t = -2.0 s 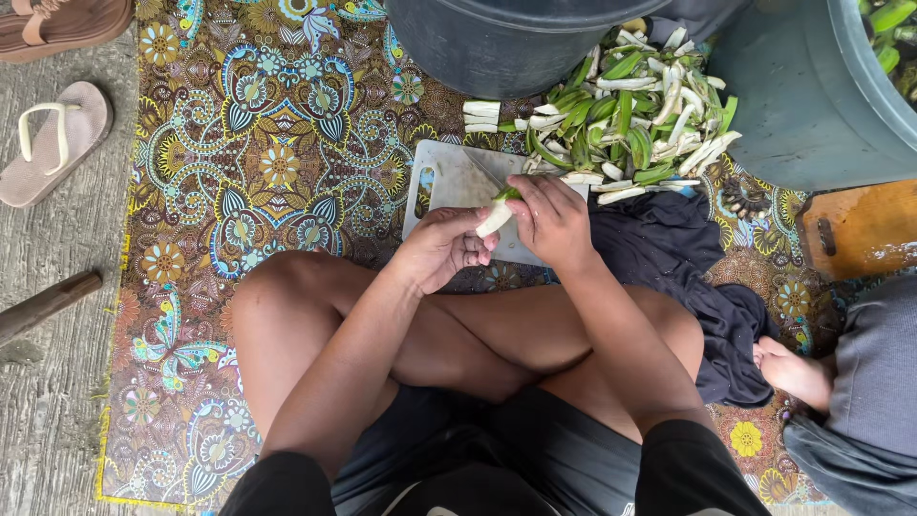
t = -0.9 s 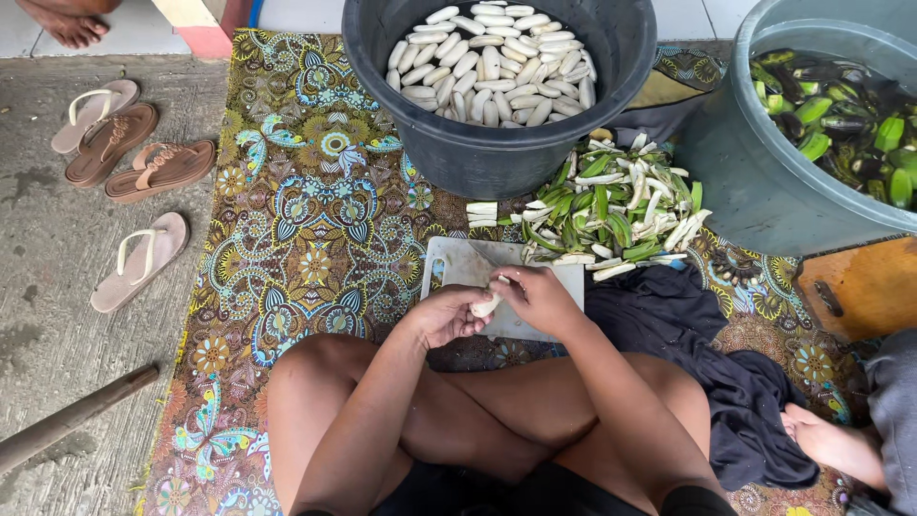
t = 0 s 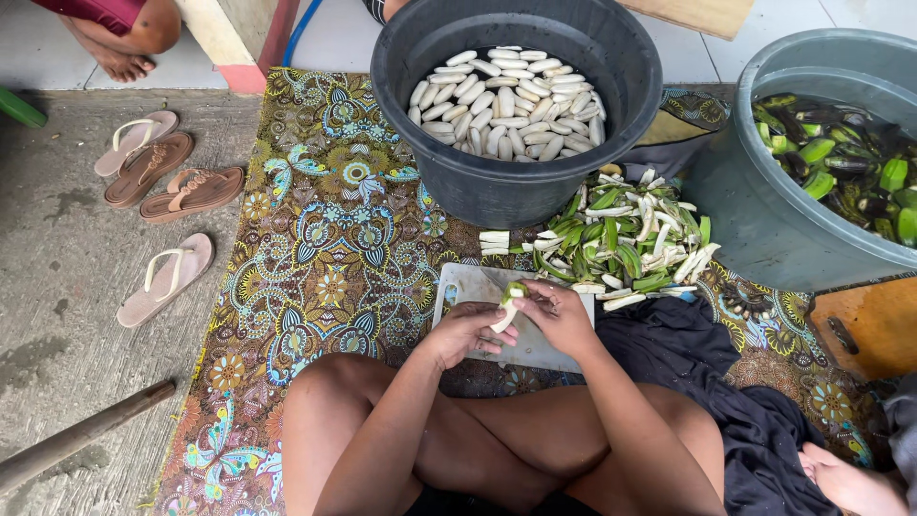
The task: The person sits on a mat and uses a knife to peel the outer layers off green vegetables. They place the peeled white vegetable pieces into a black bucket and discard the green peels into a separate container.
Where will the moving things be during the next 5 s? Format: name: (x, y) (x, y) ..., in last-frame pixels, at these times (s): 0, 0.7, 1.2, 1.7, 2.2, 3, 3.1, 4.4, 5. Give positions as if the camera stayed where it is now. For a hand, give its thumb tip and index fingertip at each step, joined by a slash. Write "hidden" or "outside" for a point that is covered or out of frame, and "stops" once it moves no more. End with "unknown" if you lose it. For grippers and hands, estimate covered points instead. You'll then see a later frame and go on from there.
peeled white banana: (506, 315) (515, 304) (505, 295) (504, 299) (507, 307) (506, 303) (493, 301) (492, 303) (498, 314)
green banana peel piece: (514, 292) (526, 291) (521, 278) (515, 285) (517, 288) hidden hidden (517, 298) (521, 311)
left hand: (508, 314)/(513, 317) (519, 321)/(521, 300) (491, 291)/(512, 306) (509, 304)/(512, 320) (503, 297)/(516, 318) (517, 298)/(520, 307) (514, 308)/(513, 308) (507, 311)/(502, 293) (501, 317)/(505, 305)
right hand: (518, 300)/(518, 283) (527, 307)/(537, 282) (517, 307)/(529, 270) (518, 293)/(512, 277) (531, 285)/(520, 280) (530, 292)/(523, 290) (521, 296)/(510, 281) (511, 309)/(506, 274) (508, 323)/(507, 274)

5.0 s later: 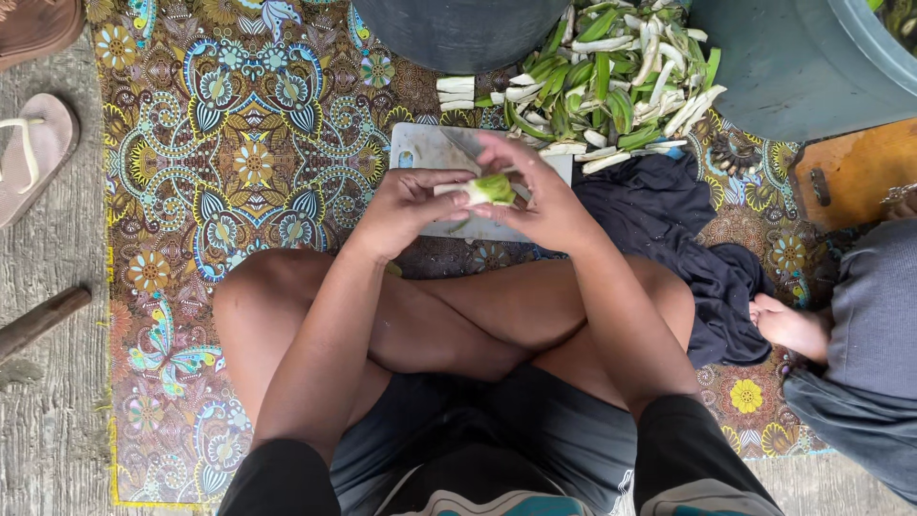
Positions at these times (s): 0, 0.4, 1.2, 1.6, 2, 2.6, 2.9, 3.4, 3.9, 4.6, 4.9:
peeled white banana: (466, 193) (472, 198) (473, 201) (463, 194) (473, 192) (463, 200) (450, 170) (458, 163) (465, 175) (457, 158) (445, 156)
green banana peel piece: (494, 188) (500, 195) (503, 198) (489, 188) (495, 192) (505, 196) (489, 197) (504, 193) (507, 187) (560, 140) (656, 65)
left hand: (469, 196)/(474, 179) (464, 194)/(478, 182) (468, 194)/(480, 184) (459, 182)/(474, 183) (475, 187)/(480, 180) (471, 210)/(472, 185) (474, 173)/(475, 191) (466, 164)/(474, 173) (467, 175)/(472, 187) (450, 159)/(469, 138) (444, 158)/(452, 144)
right hand: (479, 204)/(477, 139) (480, 203)/(478, 176) (483, 216)/(486, 159) (480, 196)/(471, 171) (497, 176)/(487, 169) (488, 196)/(479, 178) (473, 188)/(469, 166) (491, 177)/(483, 158) (490, 172)/(484, 169) (558, 134)/(544, 148) (642, 67)/(633, 77)

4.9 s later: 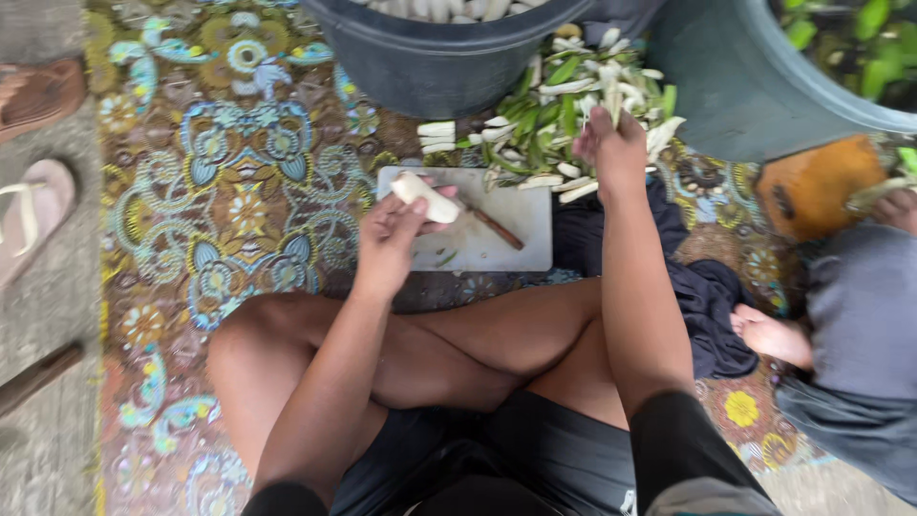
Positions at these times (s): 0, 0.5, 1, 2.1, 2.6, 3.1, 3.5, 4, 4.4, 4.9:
peeled white banana: (426, 198) (401, 186) (386, 186) hidden hidden hidden hidden hidden hidden hidden
left hand: (425, 199)/(432, 186) (400, 184)/(409, 173) (383, 182)/(394, 174) outside (444, 33)/(438, 36) (429, 31)/(411, 31) (407, 32)/(391, 41) (389, 22)/(371, 26) outside (522, 120)/(484, 92)
right hand: (599, 109)/(593, 118) (502, 175)/(494, 168) (495, 187)/(488, 195) outside/(513, 7) (479, 39)/(482, 39) outside/(457, 6) outside (753, 55)/(778, 54) (799, 3)/outside (506, 134)/(511, 128)

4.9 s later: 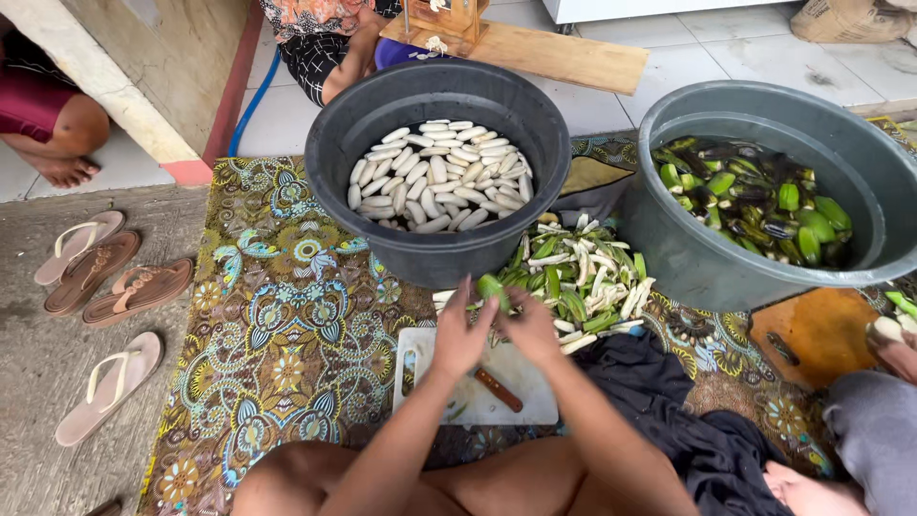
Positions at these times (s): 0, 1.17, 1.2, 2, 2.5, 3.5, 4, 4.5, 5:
green unpeeled banana: (494, 294) (399, 365) (399, 367) (397, 359) (408, 344) (404, 361) (399, 357) (406, 350) (417, 346)
wooden-handled kitchen knife: (480, 376) (477, 356) (477, 359) (480, 364) (477, 348) (455, 355) (475, 345) (445, 366) (447, 362)
left hand: (497, 297)/(472, 277) (393, 355)/(400, 364) (391, 357)/(398, 364) (395, 350)/(388, 359) (401, 350)/(404, 350) (444, 357)/(407, 351) (380, 352)/(402, 347) (391, 347)/(405, 349) (418, 350)/(420, 343)
right hand: (493, 304)/(499, 298) (480, 381)/(496, 369) (477, 381)/(496, 370) (485, 389)/(492, 396) (491, 366)/(472, 379) (473, 384)/(456, 396) (478, 382)/(479, 376) (459, 402)/(449, 386) (464, 390)/(457, 380)

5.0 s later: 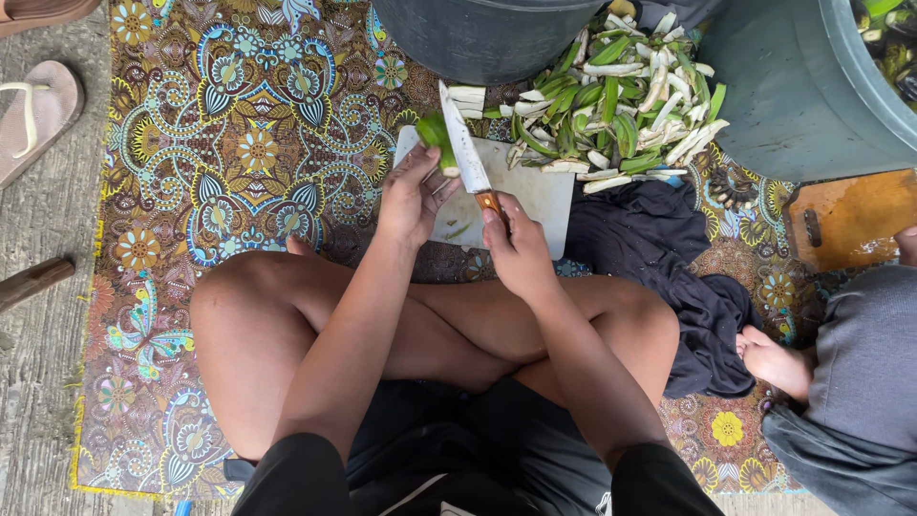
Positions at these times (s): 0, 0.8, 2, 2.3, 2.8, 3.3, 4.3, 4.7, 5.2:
green unpeeled banana: (437, 143) (446, 145) (455, 144) (452, 142) (458, 148) (469, 176) (445, 168) (442, 163) (423, 135)
wooden-handled kitchen knife: (474, 172) (486, 165) (504, 159) (496, 164) (494, 166) (500, 159) (491, 178) (477, 181) (477, 182)
left hand: (439, 148)/(440, 140) (440, 156)/(435, 140) (458, 161)/(447, 143) (457, 158)/(444, 137) (461, 167)/(452, 141) (471, 182)/(470, 166) (441, 172)/(443, 160) (426, 170)/(430, 156) (408, 144)/(417, 118)
right hand: (492, 209)/(483, 196) (499, 209)/(485, 196) (501, 214)/(492, 189) (503, 225)/(491, 203) (505, 225)/(496, 205) (517, 215)/(511, 193) (522, 230)/(515, 214) (488, 234)/(487, 211) (482, 238)/(474, 221)

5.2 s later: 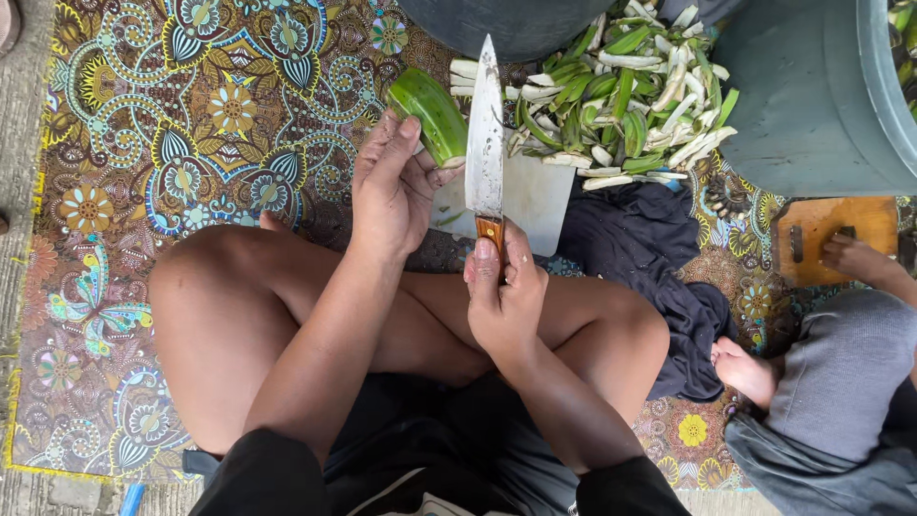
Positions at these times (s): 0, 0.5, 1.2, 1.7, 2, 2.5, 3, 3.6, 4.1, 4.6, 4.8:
green unpeeled banana: (428, 118) (450, 134) (448, 149) (455, 169) (449, 161) (458, 149) (407, 107) (442, 157) (430, 130) (401, 109) (443, 129)
wooden-handled kitchen knife: (486, 178) (493, 175) (491, 179) (495, 173) (493, 179) (499, 158) (455, 197) (488, 182) (473, 188) (557, 136) (513, 157)
left hand: (412, 126)/(423, 97) (447, 146)/(446, 116) (441, 155)/(443, 145) (455, 173)/(456, 172) (440, 162)/(446, 157) (446, 157)/(451, 145) (405, 99)/(398, 75) (440, 158)/(439, 149) (424, 131)/(424, 112) (386, 115)/(397, 87) (431, 141)/(447, 98)
right hand: (486, 241)/(478, 221) (496, 236)/(488, 210) (507, 239)/(504, 216) (511, 232)/(503, 217) (509, 235)/(499, 226) (513, 214)/(508, 200) (467, 249)/(466, 235) (513, 243)/(501, 235) (490, 245)/(482, 228) (571, 178)/(562, 164) (517, 178)/(524, 172)

